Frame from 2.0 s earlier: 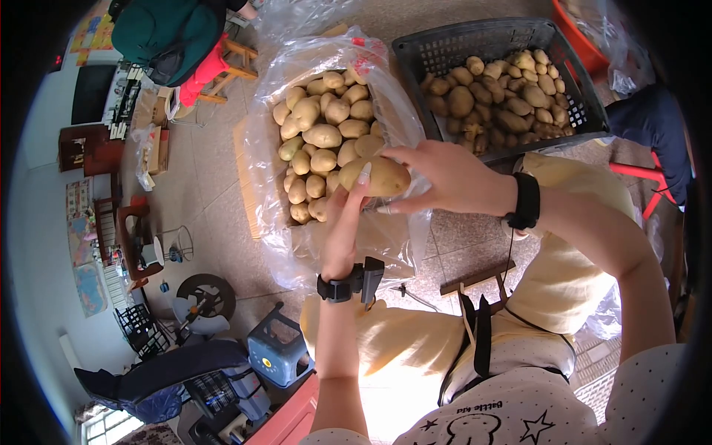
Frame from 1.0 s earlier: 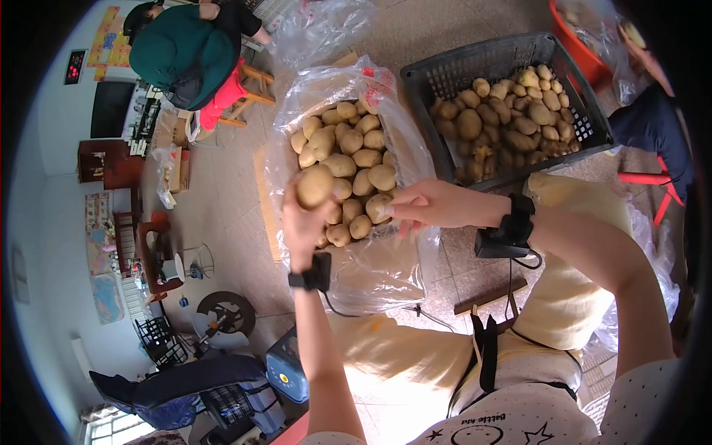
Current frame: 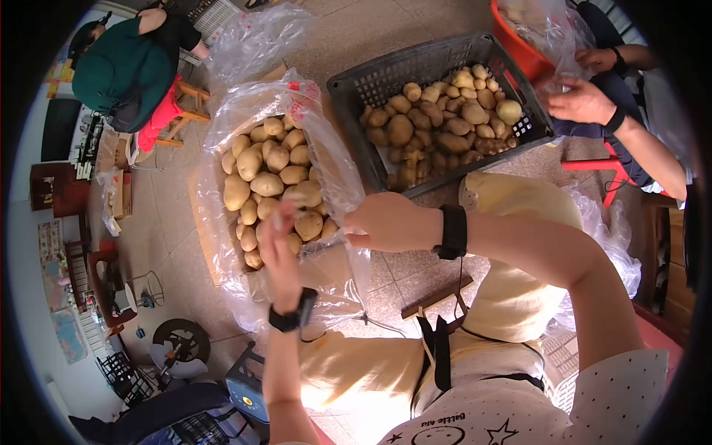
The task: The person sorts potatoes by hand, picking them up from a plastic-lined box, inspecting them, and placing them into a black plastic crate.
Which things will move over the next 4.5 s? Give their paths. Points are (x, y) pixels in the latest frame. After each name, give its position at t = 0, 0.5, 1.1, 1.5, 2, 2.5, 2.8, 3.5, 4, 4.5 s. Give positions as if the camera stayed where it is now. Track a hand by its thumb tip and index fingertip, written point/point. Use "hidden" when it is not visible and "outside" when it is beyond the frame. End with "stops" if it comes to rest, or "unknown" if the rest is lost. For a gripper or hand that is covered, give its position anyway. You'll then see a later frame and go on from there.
plump oval potato: (474, 113) (471, 111) (468, 108) (466, 105) (329, 150) (315, 254) (300, 241) (299, 243) (307, 246) (313, 234)
left hand: (278, 221)/(292, 205) (309, 234)/(329, 222) (317, 226)/(333, 215) (329, 226)/(335, 211) (321, 232)/(295, 200) (345, 262)/(312, 221) (293, 237)/(311, 227) (282, 236)/(314, 230) (289, 234)/(318, 226) (294, 232)/(317, 219)
right hand: (352, 240)/(363, 233) (407, 94)/(414, 102) (481, 121)/(469, 97) (467, 114)/(459, 95) (341, 135)/(360, 133) (322, 216)/(331, 233) (337, 219)/(360, 224) (334, 262)/(300, 208) (336, 262)/(301, 219) (339, 247)/(302, 209)

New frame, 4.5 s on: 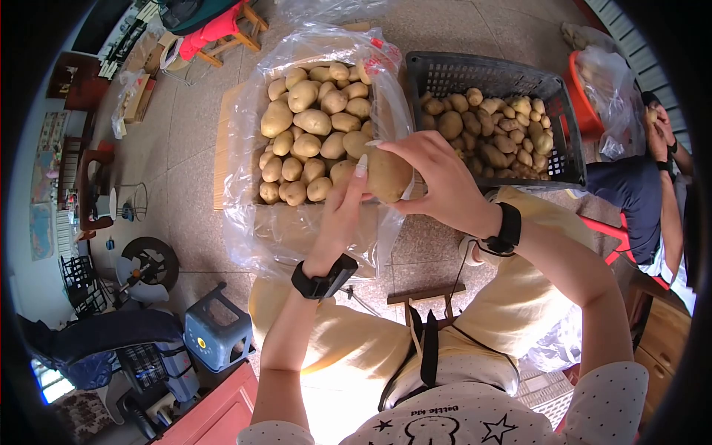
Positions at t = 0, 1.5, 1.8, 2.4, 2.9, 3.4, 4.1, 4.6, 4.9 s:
plump oval potato: (388, 174) (384, 193) (392, 200) (395, 184) (362, 87) stops
left hand: (360, 167)/(376, 166) (392, 212)/(373, 172) (405, 219)/(380, 173) (403, 210)/(382, 161) (380, 102)/(348, 78) (369, 107)/(353, 79) (385, 158)/(405, 160) (371, 165)/(381, 154) (376, 159)/(387, 150)
right hand: (400, 199)/(385, 145) (390, 194)/(383, 176) (392, 191)/(387, 205) (412, 163)/(384, 172) (431, 141)/(403, 154) (421, 157)/(401, 162) (489, 81)/(478, 83) (514, 143)/(518, 128) (516, 159)/(519, 142)

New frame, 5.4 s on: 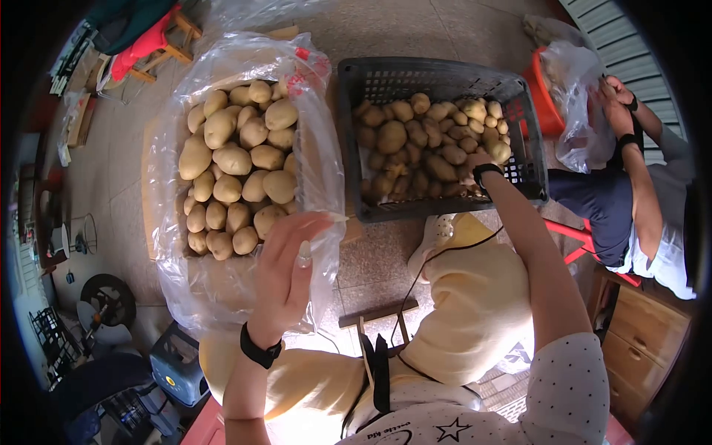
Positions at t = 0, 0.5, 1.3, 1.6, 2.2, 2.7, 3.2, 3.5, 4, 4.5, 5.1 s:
elongated tan potato: hidden hidden (346, 211) (341, 207) (325, 250) (310, 255) (312, 258) (313, 246) (315, 236) (316, 243) (312, 236)
left hand: (306, 252)/(322, 223) (307, 436)/(289, 411) outside outside (318, 294)/(287, 236) (305, 272)/(297, 261) (288, 251)/(320, 261) (270, 253)/(309, 253) (312, 269)/(285, 239) (285, 250)/(299, 234) (282, 244)/(303, 233)
right hand: (467, 178)/(470, 163) (463, 170)/(473, 154) (337, 207)/(355, 213) (331, 201)/(343, 207) (327, 217)/(323, 239) (318, 233)/(323, 243) (322, 281)/(301, 237) (320, 265)/(311, 232) (323, 222)/(332, 228) (318, 236)/(325, 233) (322, 226)/(319, 218)

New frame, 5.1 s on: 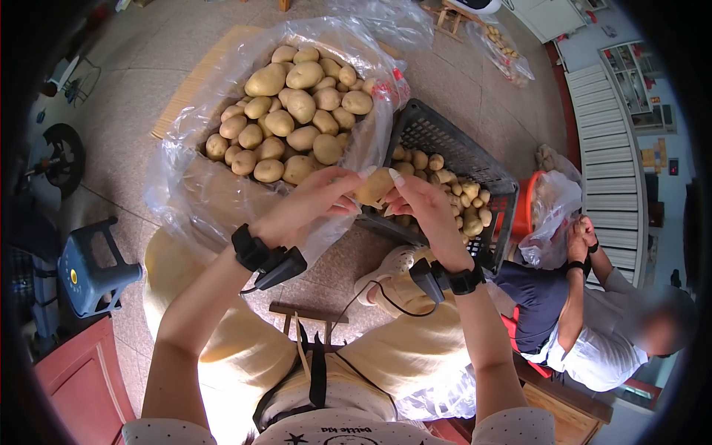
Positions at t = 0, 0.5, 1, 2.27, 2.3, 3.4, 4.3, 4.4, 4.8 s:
elongated tan potato: (375, 187) (349, 117) (347, 130) stops
oval brownish potato: hidden hidden hidden hidden hidden hidden hidden (480, 213) (403, 196)
left hand: (360, 176)/(359, 184) (360, 124)/(339, 116) (351, 146)/(343, 117) (380, 254)/(376, 247) (379, 256)/(375, 250) (377, 245)/(380, 238) (379, 246)/(379, 233) (385, 232)/(385, 219) (392, 219)/(395, 168)
right hand: (400, 180)/(385, 179) (425, 184)/(418, 163) (433, 186)/(428, 163) (396, 220)/(406, 239) (396, 220)/(406, 239) (469, 247)/(475, 241) (473, 232)/(481, 237) (477, 210)/(475, 213) (419, 186)/(398, 191)

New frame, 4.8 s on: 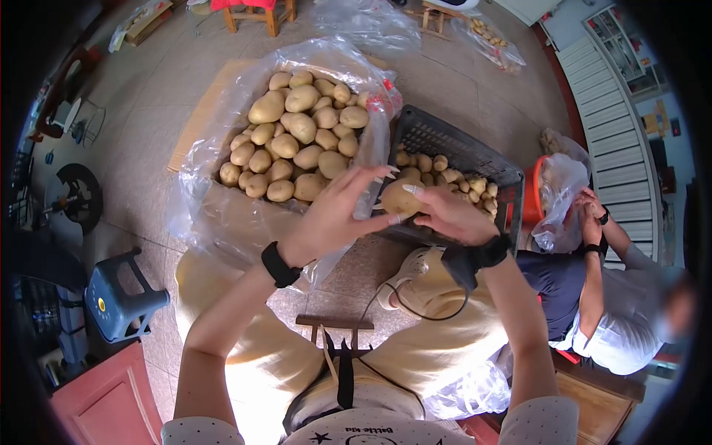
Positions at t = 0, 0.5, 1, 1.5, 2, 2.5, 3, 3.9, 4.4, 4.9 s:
oval brownish potato: (402, 198) (374, 184) (367, 192) (378, 191) (388, 189) (375, 194) (369, 187) (351, 77) (317, 77) (342, 93)
left hand: (391, 220)/(387, 174) (381, 201)/(367, 186) (363, 179)/(363, 199) (359, 177)/(359, 213) (380, 211)/(370, 167) (376, 216)/(368, 172) (370, 208)/(358, 167) (327, 202)/(332, 177) (301, 194)/(306, 159) (341, 210)/(349, 182)
right hand: (414, 187)/(398, 194) (399, 171)/(370, 207) (371, 218)/(380, 168) (368, 207)/(372, 185) (413, 168)/(366, 193) (401, 176)/(356, 204) (387, 180)/(363, 189) (339, 74)/(357, 83) (307, 82)/(331, 76) (430, 101)/(427, 102)

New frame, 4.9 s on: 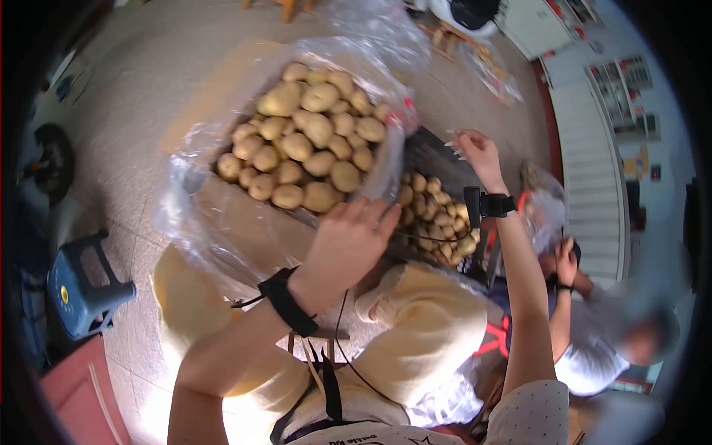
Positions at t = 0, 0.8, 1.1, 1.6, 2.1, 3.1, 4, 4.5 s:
smooth tan potato: hidden hidden hidden hidden hidden hidden (411, 201) (386, 201)
left hand: (377, 237)/(391, 209) (400, 247)/(415, 229) (396, 242)/(412, 225) (394, 236)/(410, 218) (394, 239)/(409, 222) (389, 243)/(403, 219) (404, 233)/(411, 186) (381, 191)/(378, 205)
right hand: (460, 134)/(454, 133) (475, 213)/(477, 212) (444, 225)/(453, 213) (441, 229)/(452, 215) (466, 248)/(467, 246) (447, 268)/(452, 256) (428, 193)/(408, 204) (435, 188)/(416, 204)

